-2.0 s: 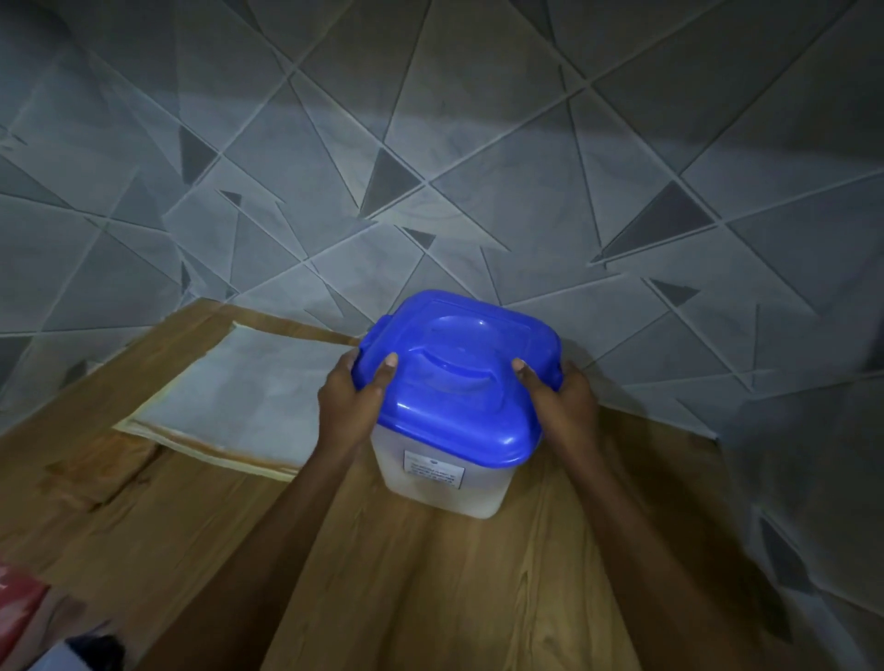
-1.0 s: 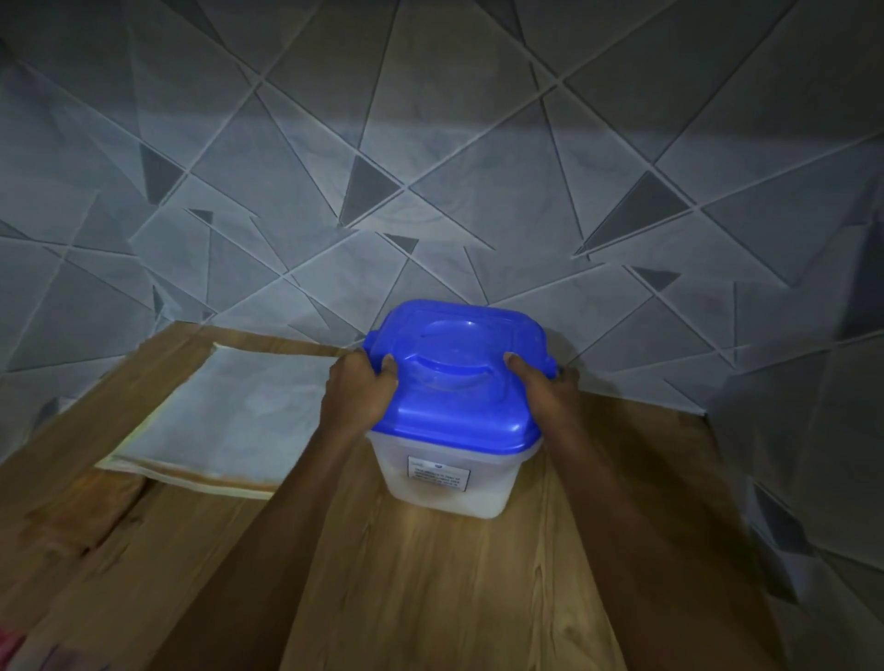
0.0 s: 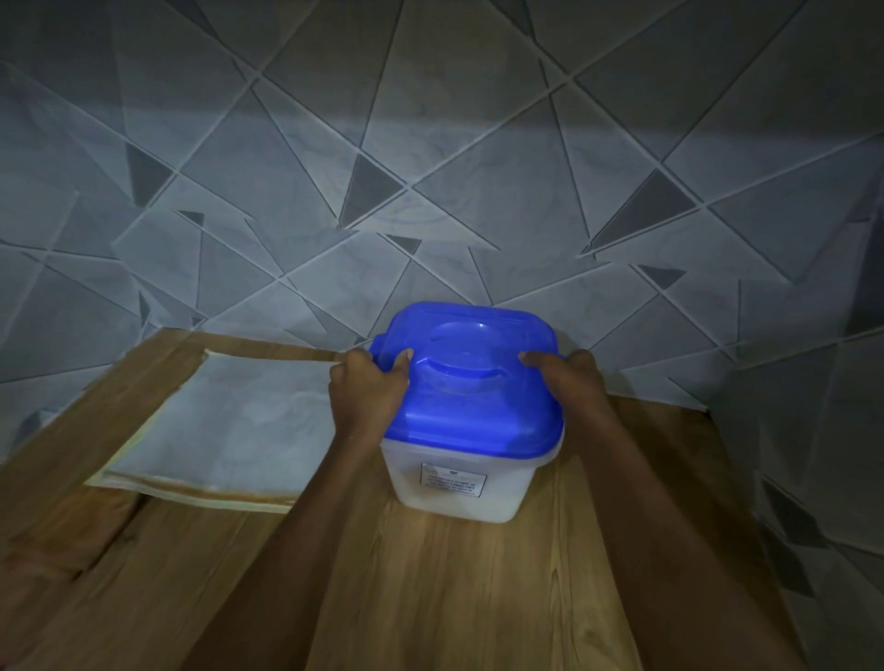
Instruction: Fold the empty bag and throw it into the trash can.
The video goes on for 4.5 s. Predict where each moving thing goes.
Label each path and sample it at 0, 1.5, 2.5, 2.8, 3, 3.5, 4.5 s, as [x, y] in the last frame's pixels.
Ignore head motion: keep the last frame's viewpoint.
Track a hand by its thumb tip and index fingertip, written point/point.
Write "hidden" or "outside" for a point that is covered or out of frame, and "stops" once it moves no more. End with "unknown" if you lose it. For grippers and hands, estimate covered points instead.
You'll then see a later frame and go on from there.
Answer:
plastic container with blue lid: [466, 408] [465, 408] [469, 393] [474, 374] [476, 366] stops
left hand: [411, 345]/[376, 365] [408, 342]/[373, 351] [413, 349]/[377, 331] [422, 325]/[392, 314] [426, 317]/[404, 307] [407, 349]/[392, 341] [167, 476]/[160, 464]
right hand: [523, 357]/[552, 362] [524, 346]/[562, 368] [526, 363]/[571, 343] [528, 339]/[570, 329] [533, 333]/[575, 320] [530, 363]/[568, 355] [301, 479]/[309, 473]

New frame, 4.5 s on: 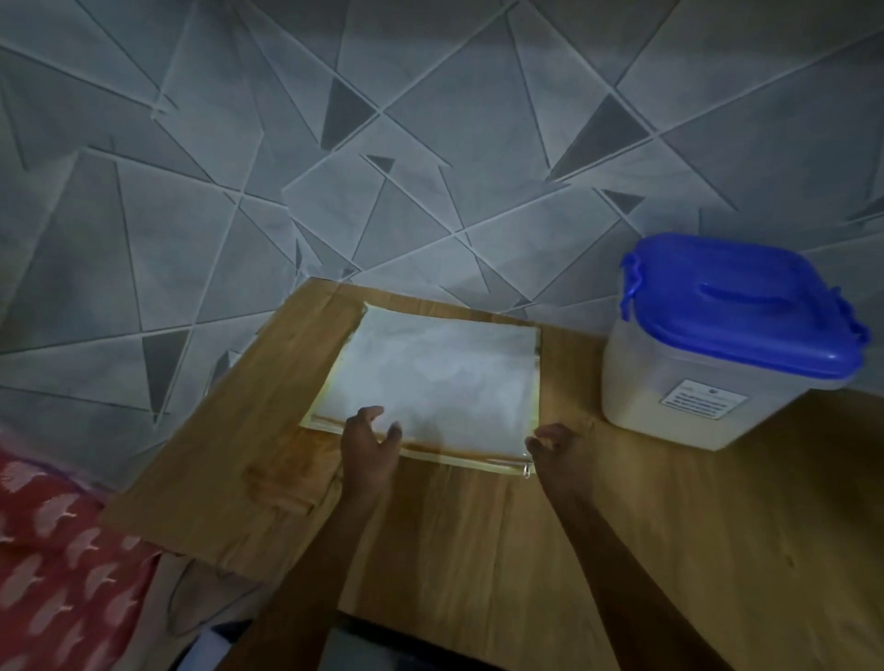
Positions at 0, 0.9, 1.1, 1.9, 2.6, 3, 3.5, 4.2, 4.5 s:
empty yellow printed bag: [435, 387] [437, 374] [443, 368] [453, 384] [466, 406] [475, 414] [482, 412] [486, 400] [494, 407]
left hand: [399, 426]/[386, 414] [352, 366]/[350, 350] [381, 355]/[384, 338] [458, 435]/[469, 429] [396, 403]/[416, 391] [416, 439]/[432, 381] [439, 412]/[449, 386] [436, 429]/[439, 406] [440, 417]/[433, 429]
right hand: [527, 440]/[531, 435] [516, 402]/[508, 400] [493, 402]/[509, 379] [479, 423]/[491, 380] [504, 440]/[505, 423] [516, 427]/[510, 423] [526, 420]/[520, 420] [511, 421]/[513, 436] [519, 441]/[519, 448]

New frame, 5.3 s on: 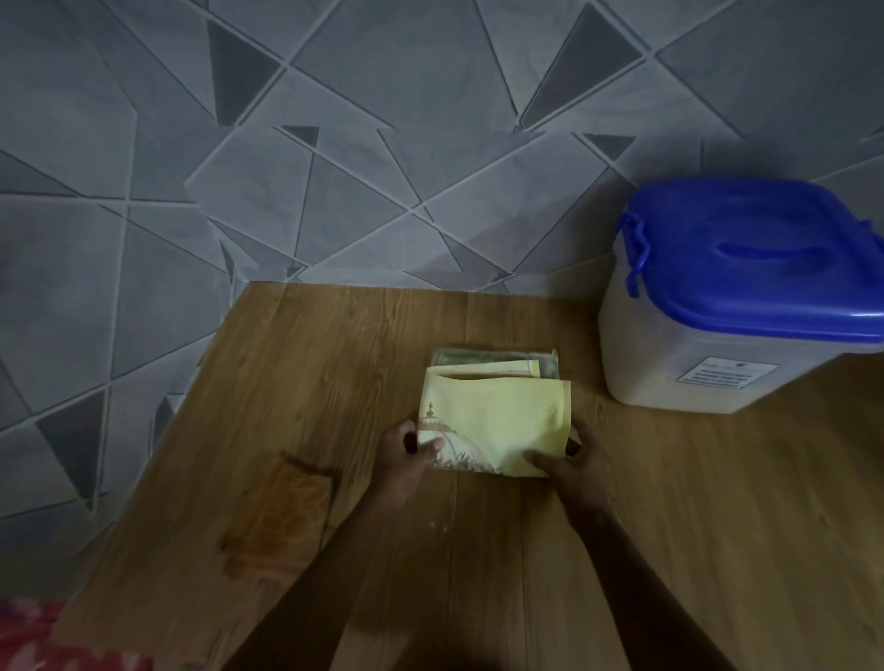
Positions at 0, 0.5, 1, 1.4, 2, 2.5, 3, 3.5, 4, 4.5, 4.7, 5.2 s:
empty yellow printed bag: [495, 415] [421, 438] [235, 667] outside outside outside outside outside outside outside outside outside
left hand: [441, 441]/[434, 431] [376, 482]/[358, 456] outside outside outside outside outside outside outside outside outside outside
right hand: [527, 455]/[557, 416] [470, 468]/[470, 426] [327, 624]/[320, 549] outside outside outside/[280, 652] outside/[279, 656] outside/[271, 668] outside outside outside/[275, 661] outside

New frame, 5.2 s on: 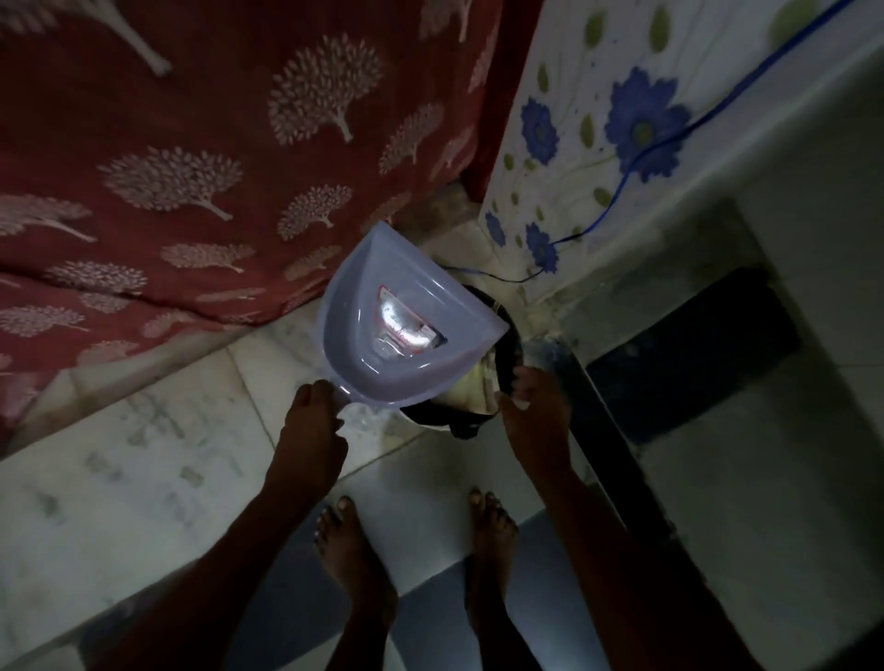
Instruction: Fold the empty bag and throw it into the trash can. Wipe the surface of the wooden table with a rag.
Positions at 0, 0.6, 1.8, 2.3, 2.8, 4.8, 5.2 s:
lavender plastic dustpan: [403, 321] [544, 365] outside outside outside outside outside
left hand: [323, 439]/[336, 407] outside/[327, 568] unknown
right hand: [498, 398]/[512, 378] outside unknown

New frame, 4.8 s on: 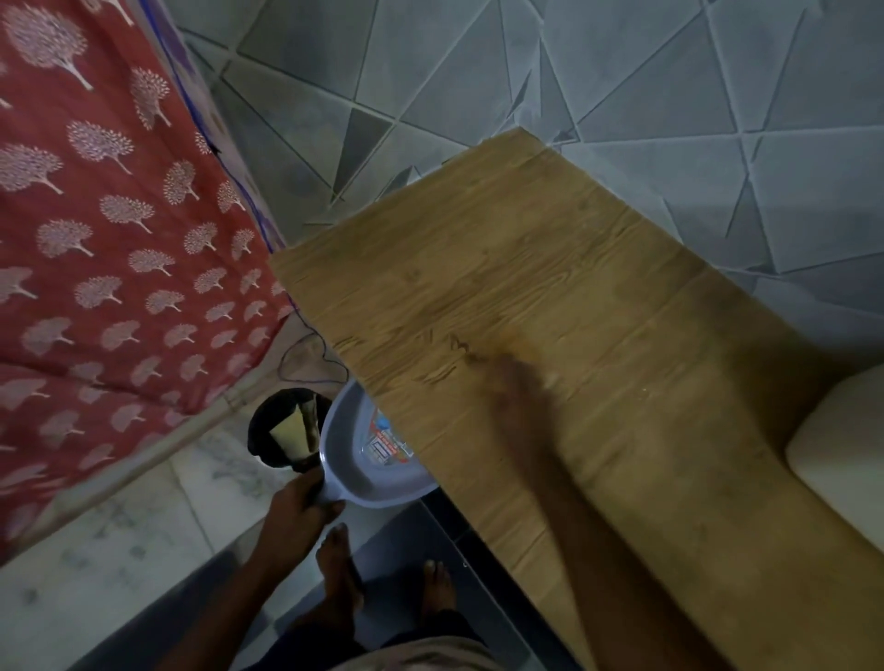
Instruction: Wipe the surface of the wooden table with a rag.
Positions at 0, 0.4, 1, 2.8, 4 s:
lavender plastic dustpan: [370, 451] [390, 466] [403, 491] [394, 532] [455, 557]
orange rag: hidden [516, 363] [441, 409] [397, 516] [692, 405]
left hand: [341, 510]/[346, 493] [364, 520]/[367, 505] [386, 548]/[388, 533] [382, 587]/[388, 582] [437, 617]/[431, 619]

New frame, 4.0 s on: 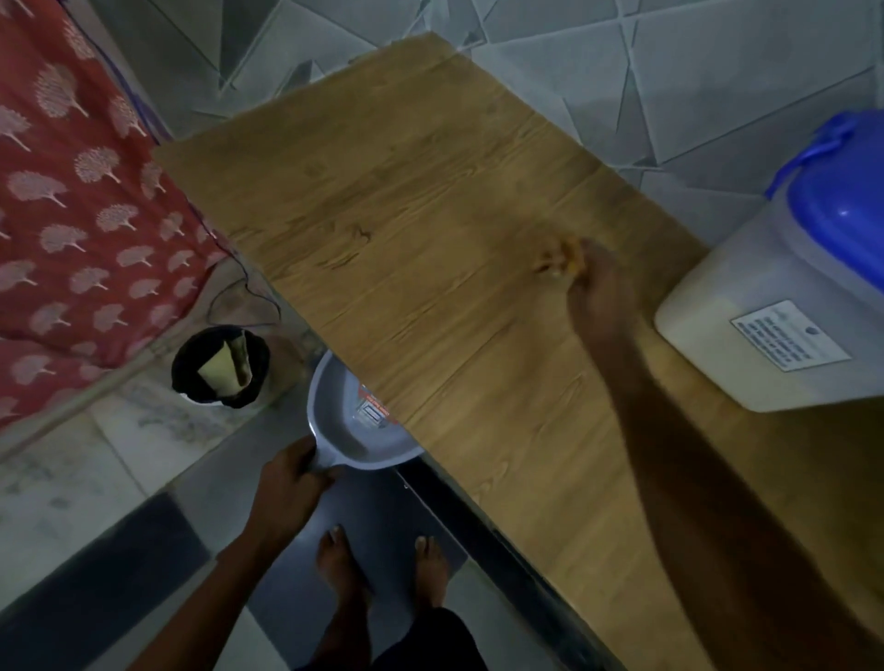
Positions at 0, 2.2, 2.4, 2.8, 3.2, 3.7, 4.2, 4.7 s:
lavender plastic dustpan: [354, 418] [367, 425] [370, 424] [377, 443] [400, 472] [423, 500] [438, 545] [477, 571]
orange rag: [562, 259] [387, 359] [448, 347] [401, 386] [579, 328] [508, 458] [465, 516] [610, 457]
left hand: [333, 466]/[331, 472] [356, 470]/[352, 468] [359, 475]/[357, 473] [365, 497]/[359, 495] [385, 533]/[385, 526] [402, 573]/[401, 564] [426, 615]/[425, 587] [446, 654]/[450, 654]
right hand: [583, 273]/[576, 248] [413, 388]/[387, 367] [487, 350]/[468, 325] [427, 416]/[397, 397] [590, 340]/[583, 326] [544, 460]/[533, 450] [515, 545]/[484, 516] [599, 509]/[593, 474]

